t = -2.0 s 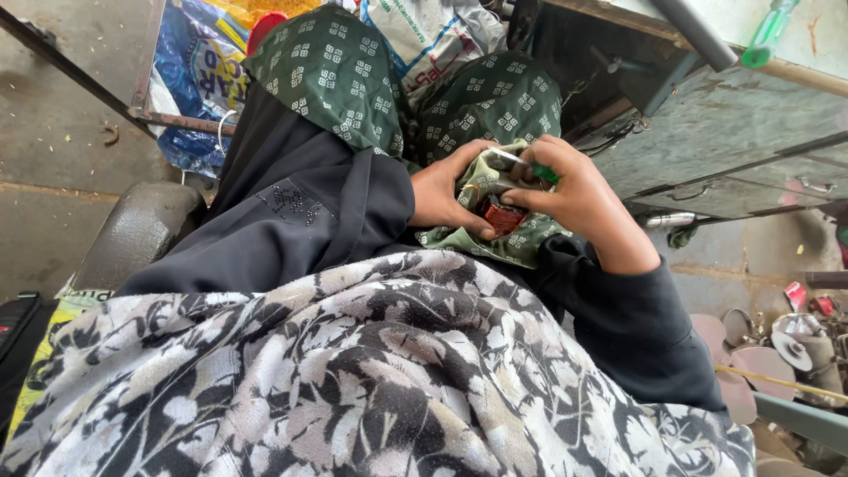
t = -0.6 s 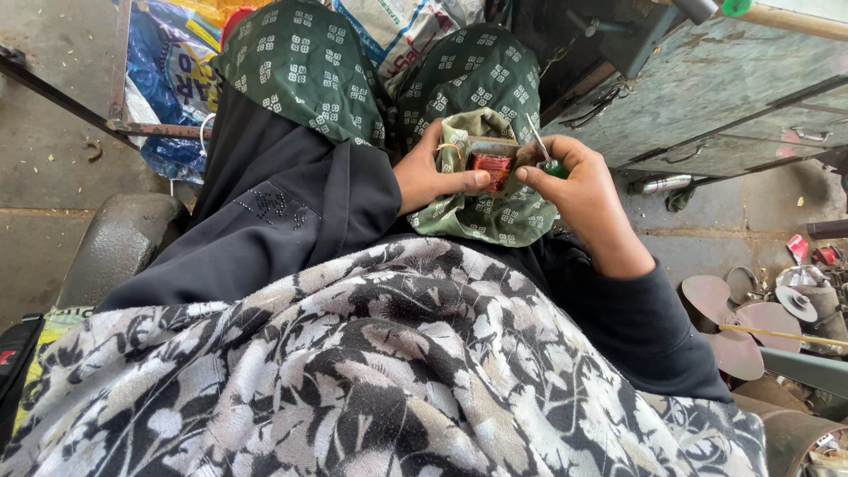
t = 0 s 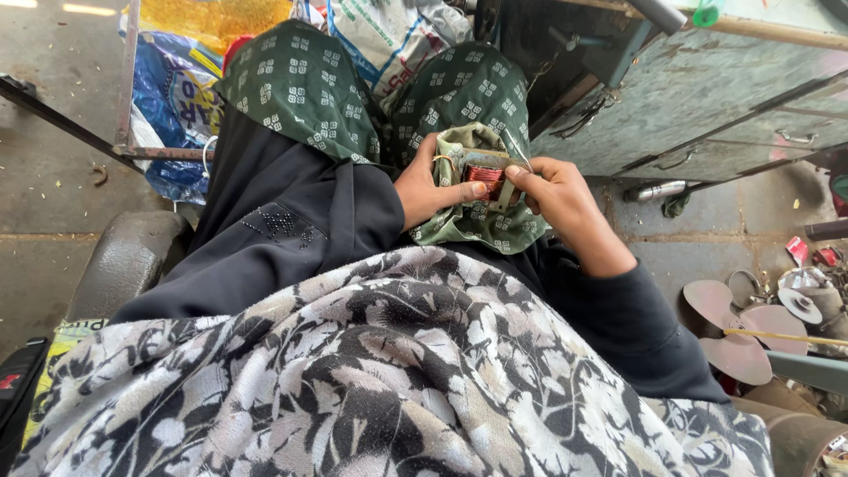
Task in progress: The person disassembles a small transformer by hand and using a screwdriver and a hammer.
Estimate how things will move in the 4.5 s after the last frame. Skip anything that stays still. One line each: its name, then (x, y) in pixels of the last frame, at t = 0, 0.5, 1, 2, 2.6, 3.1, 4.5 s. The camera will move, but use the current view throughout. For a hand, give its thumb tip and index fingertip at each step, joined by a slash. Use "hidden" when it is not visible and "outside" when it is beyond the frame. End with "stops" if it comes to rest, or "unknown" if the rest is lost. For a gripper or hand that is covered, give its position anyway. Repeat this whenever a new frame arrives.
small transformer with copper coil: (486, 179) (486, 179) (473, 165) (474, 168) (484, 186) (489, 198) (499, 177)
green-handled screwdriver: (522, 164) (531, 188) (529, 188) (532, 165) (578, 164) (512, 98) (519, 167)
thin metal lamination plate: hidden hidden (512, 178) (498, 186) (537, 198) (475, 61) hidden
left hand: (479, 188)/(464, 138) (480, 190)/(465, 138) (471, 175)/(461, 139) (470, 171)/(459, 133) (476, 208)/(470, 144) (452, 179)/(471, 153) (493, 216)/(467, 137)
right hand: (508, 166)/(505, 184) (509, 197)/(505, 196) (510, 206)/(512, 193) (512, 176)/(513, 169) (542, 183)/(536, 162) (485, 116)/(488, 109) (493, 168)/(513, 158)

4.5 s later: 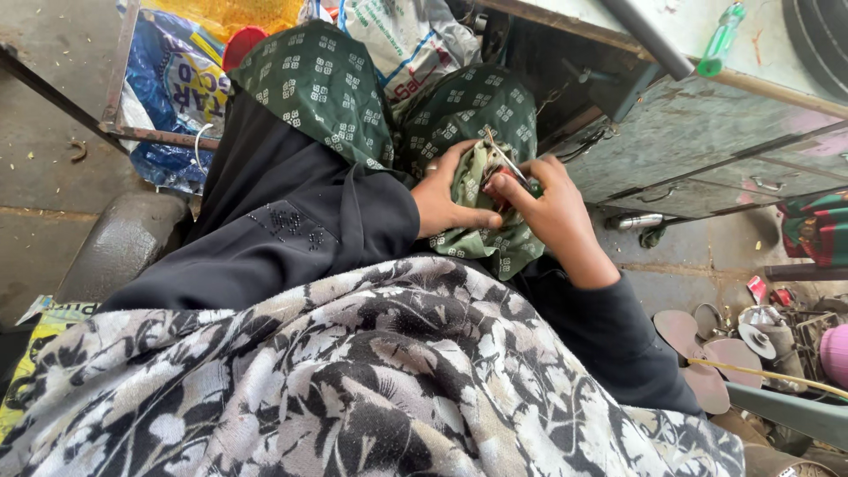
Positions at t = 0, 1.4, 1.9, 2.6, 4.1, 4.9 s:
small transformer with copper coil: (501, 186) (487, 226) (473, 190) stops
green-handled screwdriver: (522, 178) (551, 199) (534, 237) (521, 231) (501, 191) (497, 176)
left hand: (491, 223)/(473, 143) (476, 257)/(507, 183) (476, 189)/(468, 152) (488, 197)/(467, 161) (485, 212)/(477, 160) (487, 214)/(478, 165)
right hand: (497, 176)/(517, 168) (537, 217)/(537, 191) (538, 256)/(528, 221) (539, 259)/(520, 228) (513, 218)/(502, 184) (515, 211)/(502, 178)

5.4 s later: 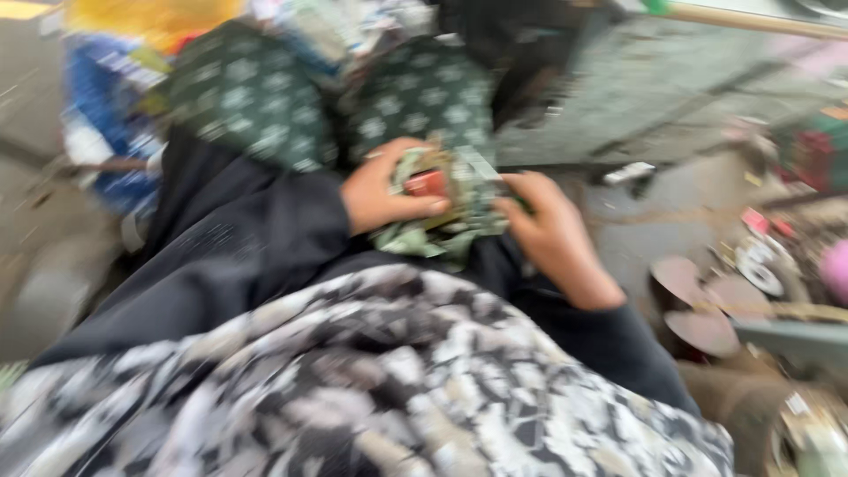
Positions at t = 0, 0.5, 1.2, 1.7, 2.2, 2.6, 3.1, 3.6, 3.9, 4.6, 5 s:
small transformer with copper coil: (429, 184) (437, 214) (419, 186) (424, 181) (419, 178) (433, 176) (417, 174) (444, 165) (443, 175) (442, 186) (451, 187)
green-handled screwdriver: (504, 187) (489, 200) (463, 210) (458, 201) (459, 193) (460, 192) (453, 187) (488, 181) (490, 181) (453, 226) (515, 218)
left hand: (441, 209)/(434, 156) (433, 246)/(449, 174) (434, 206)/(410, 157) (439, 208)/(403, 162) (434, 190)/(409, 159) (441, 199)/(404, 156) (423, 179)/(395, 148) (409, 198)/(414, 141) (420, 199)/(423, 141) (417, 217)/(441, 122) (433, 216)/(420, 130)
right hand: (496, 201)/(499, 173) (504, 212)/(496, 198) (499, 241)/(471, 208) (491, 233)/(468, 201) (493, 224)/(466, 195) (490, 227)/(465, 193) (482, 213)/(461, 185) (465, 188)/(462, 165) (466, 189)/(467, 159) (472, 253)/(450, 216) (505, 228)/(504, 196)

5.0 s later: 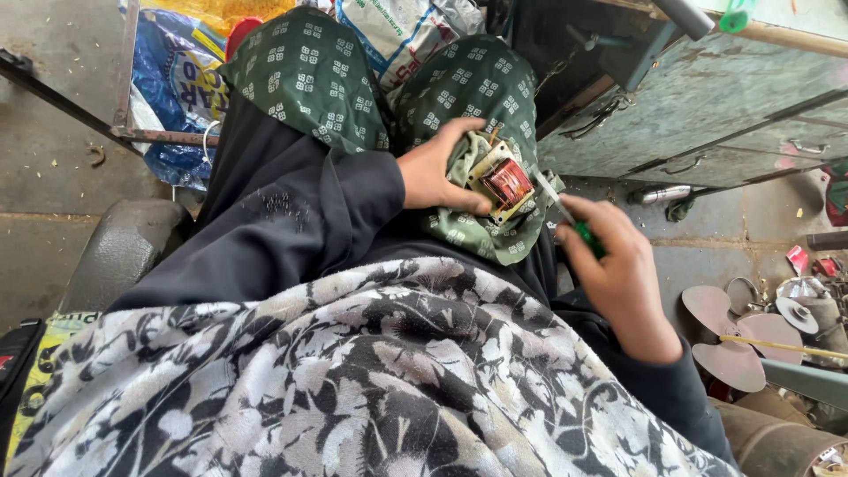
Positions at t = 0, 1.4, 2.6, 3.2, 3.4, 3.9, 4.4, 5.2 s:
small transformer with copper coil: (502, 182) (477, 163) (472, 166) (474, 141) (490, 164) (533, 184) (545, 171) (519, 156)
green-handled screwdriver: (570, 219) (510, 199) (501, 171) (504, 143) (518, 157) (570, 172) (576, 173) (550, 164)
left hand: (480, 209)/(476, 121) (490, 213)/(472, 135) (486, 195)/(460, 142) (485, 149)/(482, 144) (495, 181)/(480, 142) (542, 219)/(514, 146) (551, 196)/(541, 143) (528, 162)/(529, 146)
right hand: (558, 228)/(560, 195) (499, 176)/(501, 160) (509, 205)/(507, 166) (508, 179)/(508, 140) (527, 195)/(529, 156) (592, 221)/(589, 169) (582, 208)/(589, 169) (550, 194)/(561, 159)

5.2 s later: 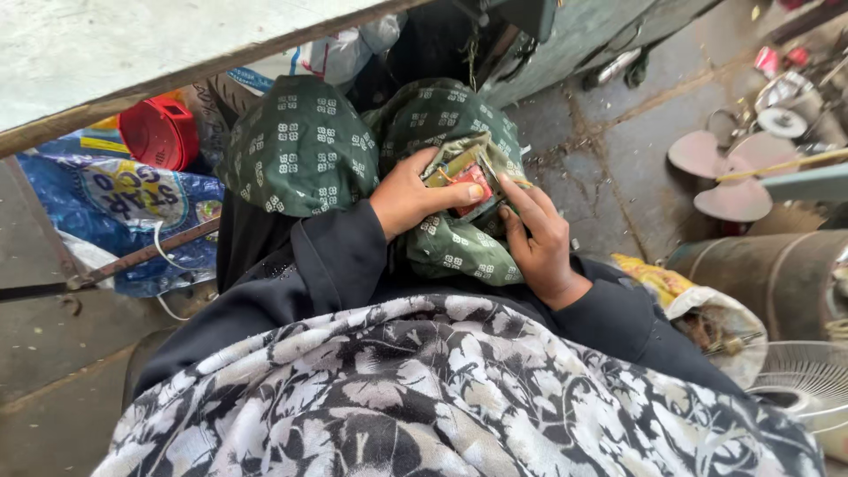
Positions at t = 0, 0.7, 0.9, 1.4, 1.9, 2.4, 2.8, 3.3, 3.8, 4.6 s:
small transformer with copper coil: (464, 182) (466, 182) (465, 181) (467, 187) (464, 188) (464, 193) (466, 200) (474, 209) (471, 206) (478, 208)
green-handled screwdriver: (496, 182) (504, 171) (500, 181) (496, 174) (493, 178) (534, 185) (502, 186) (515, 200) (511, 191) (520, 213)
left hand: (474, 190)/(470, 163) (475, 196)/(471, 154) (481, 206)/(471, 161) (487, 214)/(457, 155) (474, 195)/(465, 163) (478, 216)/(462, 160) (484, 225)/(460, 161) (489, 236)/(462, 161) stops
right hand: (506, 209)/(504, 176) (518, 209)/(514, 173) (519, 211)/(507, 178) (510, 202)/(503, 169) (498, 200)/(496, 170) (525, 191)/(524, 180) (499, 188)/(492, 166) (513, 208)/(518, 198) (504, 201)/(502, 189) (512, 225)/(520, 214)

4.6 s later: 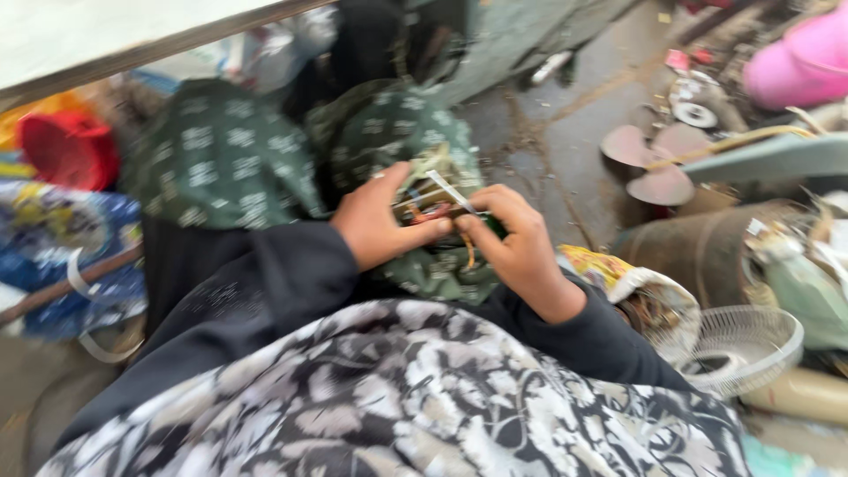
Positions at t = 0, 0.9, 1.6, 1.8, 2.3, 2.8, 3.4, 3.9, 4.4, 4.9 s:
green-handled screwdriver: (470, 209) (464, 209) (415, 231) (475, 220) (470, 211) (465, 217) (483, 212) (485, 224) (489, 212) (468, 223)
left hand: (445, 230)/(408, 162) (446, 226)/(404, 161) (439, 230)/(402, 156) (435, 216)/(401, 169) (441, 227)/(404, 164) (449, 229)/(405, 161) (436, 243)/(404, 160) (420, 251)/(403, 164) (428, 248)/(412, 172) (420, 230)/(414, 169)
right hand: (464, 222)/(470, 210) (458, 226)/(473, 206) (415, 248)/(420, 224) (448, 225)/(455, 195) (454, 226)/(464, 201) (455, 229)/(469, 216) (467, 223)/(473, 191) (508, 237)/(492, 215) (502, 222)/(494, 218) (476, 230)/(476, 218)

